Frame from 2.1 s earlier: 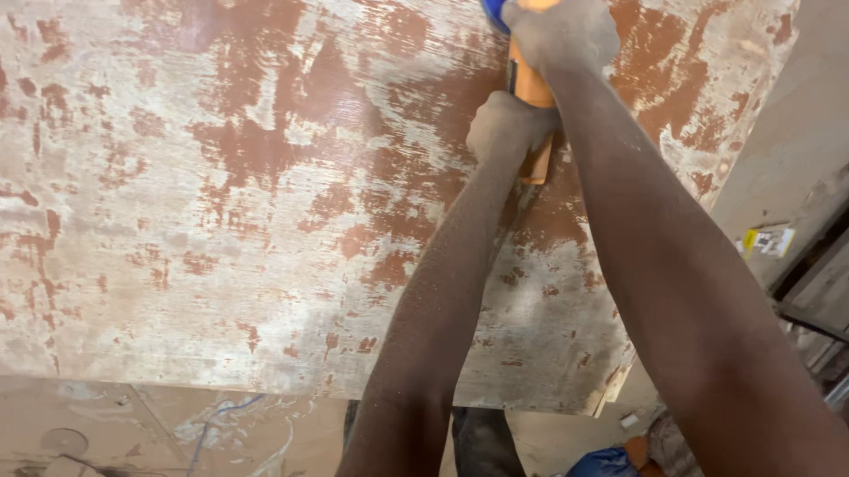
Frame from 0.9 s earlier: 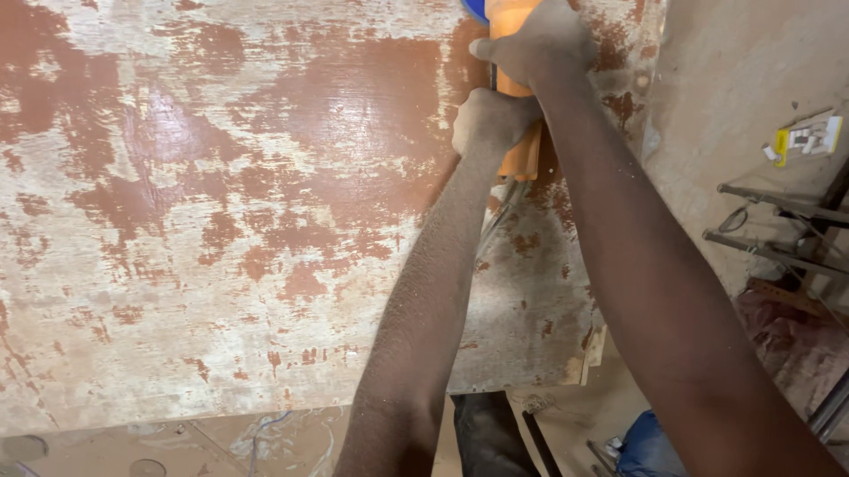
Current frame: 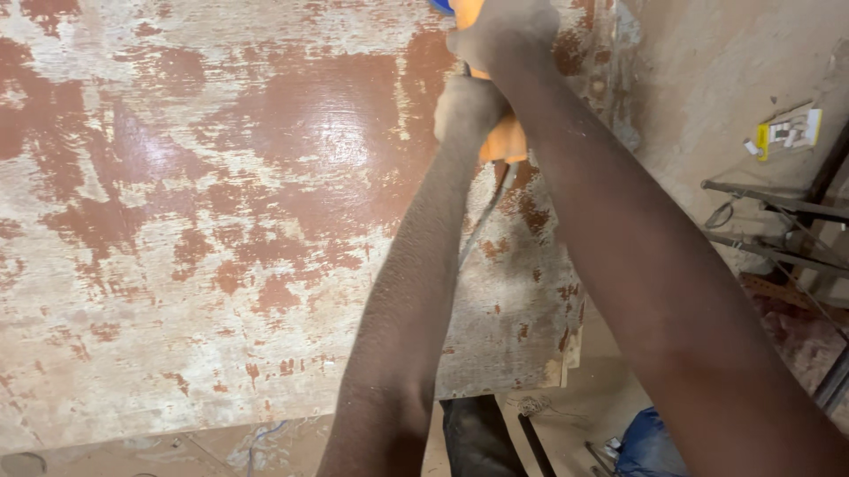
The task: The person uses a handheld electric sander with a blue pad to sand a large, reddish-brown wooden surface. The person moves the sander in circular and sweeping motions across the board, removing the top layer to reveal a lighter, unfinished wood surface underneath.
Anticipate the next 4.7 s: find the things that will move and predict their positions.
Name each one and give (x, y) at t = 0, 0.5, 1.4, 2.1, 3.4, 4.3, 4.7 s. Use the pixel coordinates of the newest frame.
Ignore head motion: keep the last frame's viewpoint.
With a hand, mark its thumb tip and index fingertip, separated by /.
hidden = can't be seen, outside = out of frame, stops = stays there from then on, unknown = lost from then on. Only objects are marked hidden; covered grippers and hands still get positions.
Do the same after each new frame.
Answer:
orange electric sander with blue pad: (483, 33) (400, 64) (537, 56) (529, 171) (531, 176) (456, 246) (465, 255)
left hand: (523, 82)/(483, 100) (449, 127)/(431, 112) (565, 116)/(527, 130) (571, 222)/(555, 219) (537, 247)/(504, 239) (468, 309)/(444, 295) (474, 317)/(462, 317)
right hand: (454, 39)/(499, 16) (383, 101)/(428, 48) (510, 76)/(557, 45) (508, 194)/(555, 156) (505, 224)/(512, 213) (427, 296)/(446, 267) (438, 296)/(452, 277)

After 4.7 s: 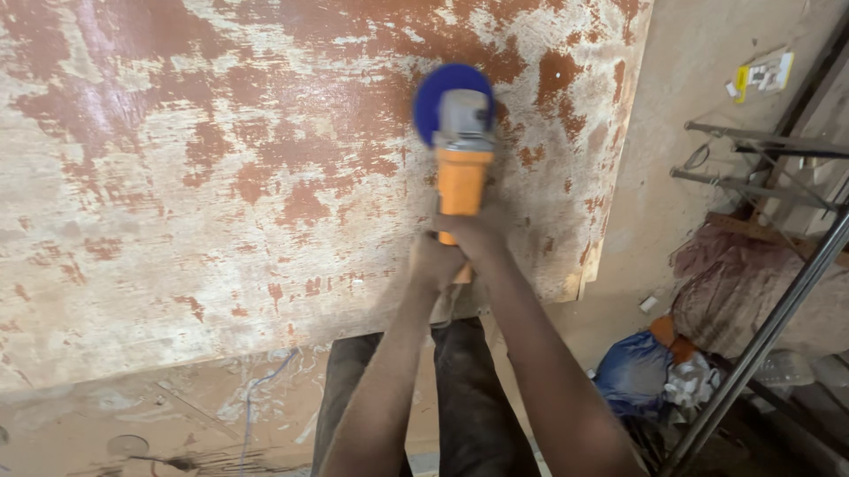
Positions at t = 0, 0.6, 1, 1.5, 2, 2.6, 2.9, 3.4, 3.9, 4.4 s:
orange electric sander with blue pad: (462, 176) (428, 177) (469, 148) (395, 148) (495, 167) (295, 185) (253, 93) (367, 66) (317, 105) outside
left hand: (471, 242)/(457, 245) (454, 256)/(434, 241) (466, 218)/(437, 206) (433, 216)/(418, 205) (504, 233)/(475, 211) (361, 236)/(345, 222) (316, 176)/(310, 162) (373, 160)/(358, 156) (327, 185)/(307, 173) (360, 110)/(326, 90)
right hand: (434, 219)/(448, 201) (402, 226)/(412, 207) (431, 187)/(434, 176) (386, 207)/(416, 182) (465, 211)/(487, 194) (309, 248)/(341, 220) (258, 170)/(294, 150) (340, 118)/(354, 106) (297, 160)/(319, 154) (297, 51)/(329, 49)

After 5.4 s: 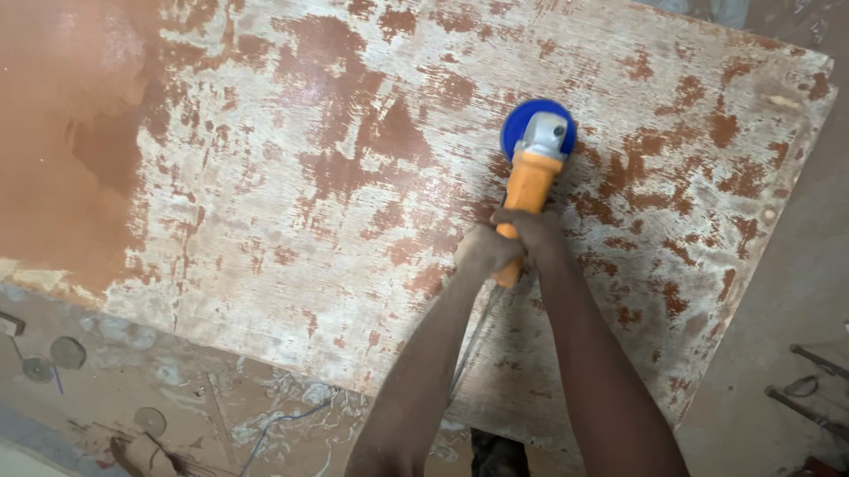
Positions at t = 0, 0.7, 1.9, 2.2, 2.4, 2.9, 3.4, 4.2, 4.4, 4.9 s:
orange electric sander with blue pad: (531, 183) (573, 151) (684, 241) (705, 229) (673, 262) (534, 312) (481, 305) (459, 221) (447, 200) (414, 140)
left hand: (524, 250)/(490, 238) (550, 223)/(529, 211) (662, 321)/(634, 299) (683, 304)/(650, 287) (666, 340)/(626, 323) (558, 371)/(538, 355) (507, 359)/(486, 341) (485, 286)/(467, 280) (476, 264)/(461, 259) (448, 212)/(436, 207)
right hand: (498, 216)/(512, 219) (533, 179)/(537, 178) (635, 268)/(637, 273) (656, 259)/(654, 260) (635, 297)/(644, 294) (524, 360)/(541, 346) (465, 352)/(484, 338) (449, 267)/(468, 250) (432, 244)/(455, 232) (403, 190)/(427, 180)

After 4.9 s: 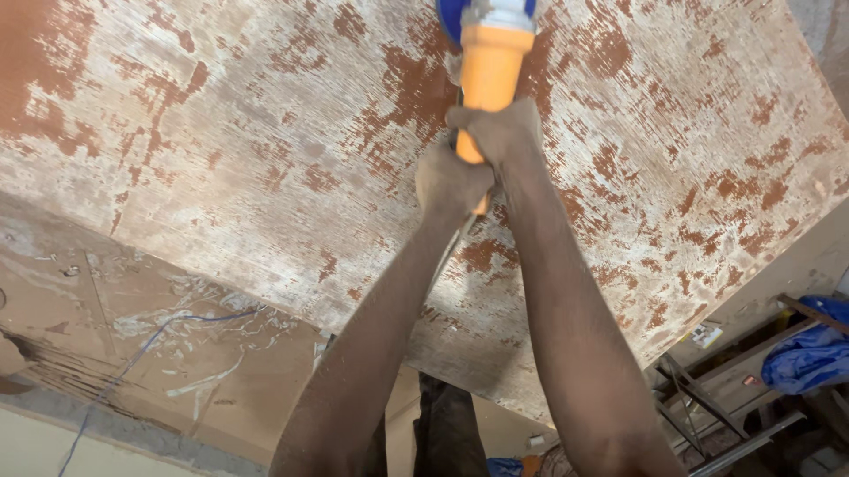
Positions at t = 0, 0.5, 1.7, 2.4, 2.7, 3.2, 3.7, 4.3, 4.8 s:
orange electric sander with blue pad: (492, 69) (487, 2) (414, 34) outside (479, 131) (379, 157) (435, 213) (463, 181) (475, 145)
left hand: (490, 174)/(469, 159) (499, 83)/(467, 80) (444, 126)/(408, 123) (511, 108)/(456, 79) (467, 218)/(442, 201) (406, 230)/(365, 219) (442, 279)/(409, 263) (446, 261)/(424, 227) (479, 226)/(447, 210)
right hand: (456, 126)/(479, 124) (453, 24)/(472, 18) (380, 86)/(421, 79) (483, 33)/(499, 37) (436, 168)/(460, 168) (355, 206)/(398, 195) (398, 246)/(430, 236) (420, 212)/(447, 206) (445, 191)/(484, 178)

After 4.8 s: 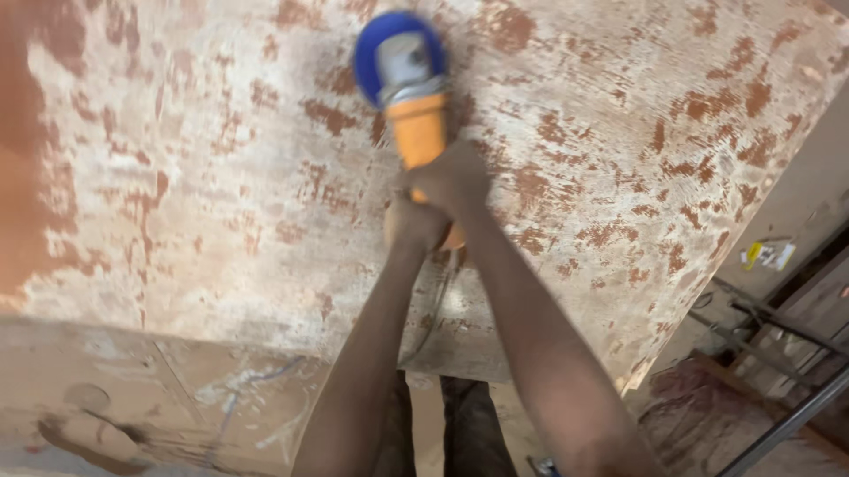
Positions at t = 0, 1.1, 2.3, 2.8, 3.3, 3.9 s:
orange electric sander with blue pad: (419, 130) (488, 23) (544, 18) outside outside (547, 255)
left hand: (449, 207)/(417, 201) (486, 122)/(454, 117) (523, 110)/(494, 110) (413, 31)/(393, 28) (349, 92)/(331, 99) (534, 317)/(507, 287)
right hand: (399, 183)/(438, 159) (450, 69)/(465, 63) (499, 60)/(503, 56) (370, 1)/outside (278, 64)/(314, 41) (505, 275)/(508, 269)

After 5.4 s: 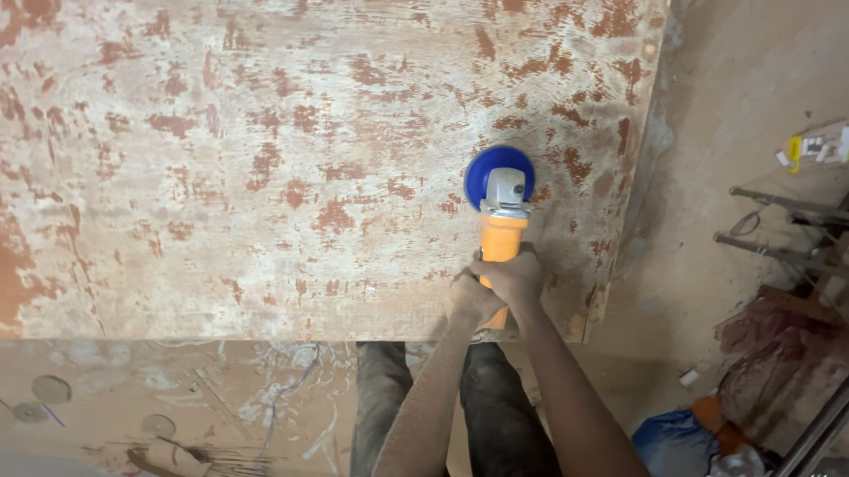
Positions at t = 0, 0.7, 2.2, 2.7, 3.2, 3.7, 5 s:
orange electric sander with blue pad: (501, 236) (329, 274) outside outside (586, 29) (607, 10) (572, 124)
left hand: (511, 292)/(476, 273) (383, 306)/(370, 288) (572, 62)/(535, 77) (595, 91)/(567, 88) (592, 108)/(560, 102) (608, 101)/(569, 102) (573, 194)/(541, 168)
right hand: (472, 265)/(499, 255) (329, 318)/(356, 293) (531, 20)/(558, 19) (564, 35)/(573, 40) (555, 63)/(617, 61) (585, 51)/(597, 55) (536, 153)/(557, 151)

